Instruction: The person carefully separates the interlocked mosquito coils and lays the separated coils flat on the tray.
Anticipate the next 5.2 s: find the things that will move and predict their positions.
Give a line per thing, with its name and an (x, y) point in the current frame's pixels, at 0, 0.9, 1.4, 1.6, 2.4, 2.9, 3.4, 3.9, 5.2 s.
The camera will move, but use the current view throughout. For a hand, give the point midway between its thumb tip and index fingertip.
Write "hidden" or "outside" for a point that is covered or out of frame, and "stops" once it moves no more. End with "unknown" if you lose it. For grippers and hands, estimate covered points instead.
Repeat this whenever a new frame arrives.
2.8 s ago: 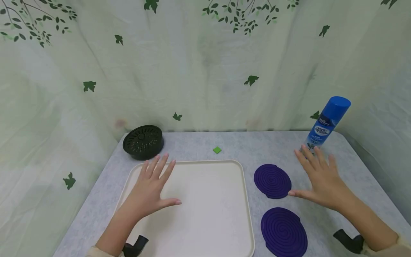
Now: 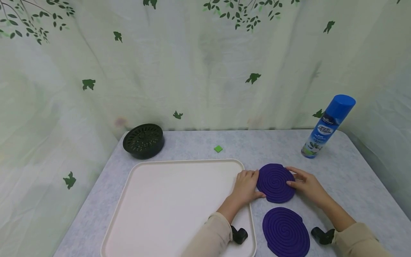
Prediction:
purple spiral mosquito coil: (275, 183) (258, 175) (245, 181) (244, 182) (236, 179) (233, 175) (230, 171) (232, 172) (230, 182)
purple spiral mosquito coil: (276, 183) (259, 176) (246, 182) (244, 184) (237, 183) (233, 179) (231, 175) (232, 176) (230, 185)
left hand: (256, 183) (233, 168) (220, 174) (219, 175) (212, 172) (208, 170) (207, 169) (208, 169) (208, 175)
right hand: (280, 174) (267, 166) (257, 172) (256, 174) (251, 176) (245, 177) (242, 174) (243, 175) (239, 179)

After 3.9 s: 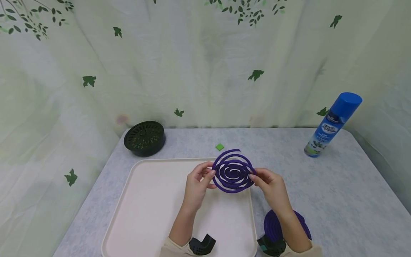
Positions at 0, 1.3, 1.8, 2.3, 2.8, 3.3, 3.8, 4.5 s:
purple spiral mosquito coil: (233, 171) (231, 181) (229, 181) (229, 181) (228, 180) (226, 179) (225, 179) (222, 174)
purple spiral mosquito coil: (234, 175) (232, 185) (230, 185) (231, 183) (229, 183) (226, 182) stops
left hand: (209, 168) (209, 174) (206, 173) (206, 171) (204, 171) (202, 169) (201, 169) (198, 167)
right hand: (244, 174) (240, 178) (238, 180) (238, 178) (238, 179) (234, 181) (235, 179) (236, 173)

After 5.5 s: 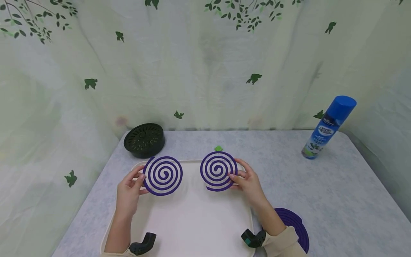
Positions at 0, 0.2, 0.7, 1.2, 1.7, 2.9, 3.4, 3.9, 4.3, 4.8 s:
purple spiral mosquito coil: (218, 171) (217, 176) (216, 179) (216, 179) (211, 177) stops
purple spiral mosquito coil: (292, 226) (292, 226) (292, 226) (292, 226) (292, 226) (292, 226) (292, 226) (282, 233) (280, 233) (275, 221)
purple spiral mosquito coil: (293, 226) (293, 226) (293, 226) (293, 226) (293, 226) (293, 226) (293, 226) (282, 234) (281, 234) (276, 222)
left hand: (139, 170) (140, 173) (142, 176) (144, 180) (156, 175) (246, 230) (258, 236) (258, 234) (259, 233) (254, 221)
right hand: (226, 167) (222, 170) (220, 175) (221, 179) (226, 175) (283, 222) (287, 227) (285, 226) (285, 224) (281, 209)

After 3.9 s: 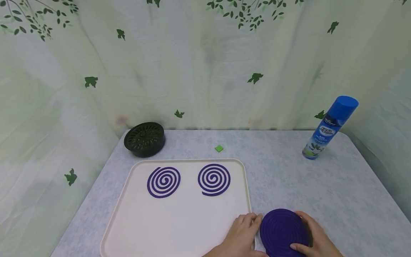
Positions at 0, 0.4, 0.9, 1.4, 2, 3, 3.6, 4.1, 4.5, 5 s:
purple spiral mosquito coil: (284, 233) (284, 234) (279, 222) (258, 198) (237, 186) (235, 186) (236, 185) (235, 184) (233, 183) (228, 194)
purple spiral mosquito coil: (285, 234) (284, 235) (280, 223) (258, 198) (237, 187) (236, 187) (237, 188) (236, 188) (234, 187) (230, 198)
left hand: (259, 234) (260, 233) (254, 221) (230, 185) (212, 176) (211, 178) (211, 178) (209, 178) (208, 178) (206, 183)
right hand: (285, 226) (286, 224) (282, 209) (263, 187) (251, 181) (247, 181) (248, 182) (249, 182) (246, 181) (241, 186)

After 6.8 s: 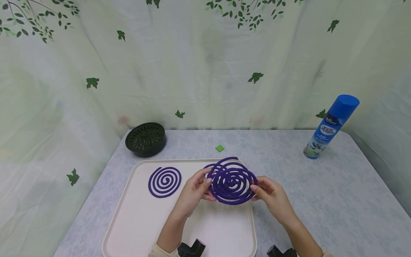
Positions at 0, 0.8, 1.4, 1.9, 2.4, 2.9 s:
purple spiral mosquito coil: (231, 180) (231, 176) (225, 172) (208, 172) (180, 192) (162, 220)
purple spiral mosquito coil: (234, 186) (234, 183) (232, 184) (236, 187) (231, 205) (224, 217)
left hand: (207, 175) (207, 173) (202, 168) (183, 167) (155, 187) (141, 210)
right hand: (244, 185) (245, 184) (245, 178) (248, 180) (242, 196) (232, 207)

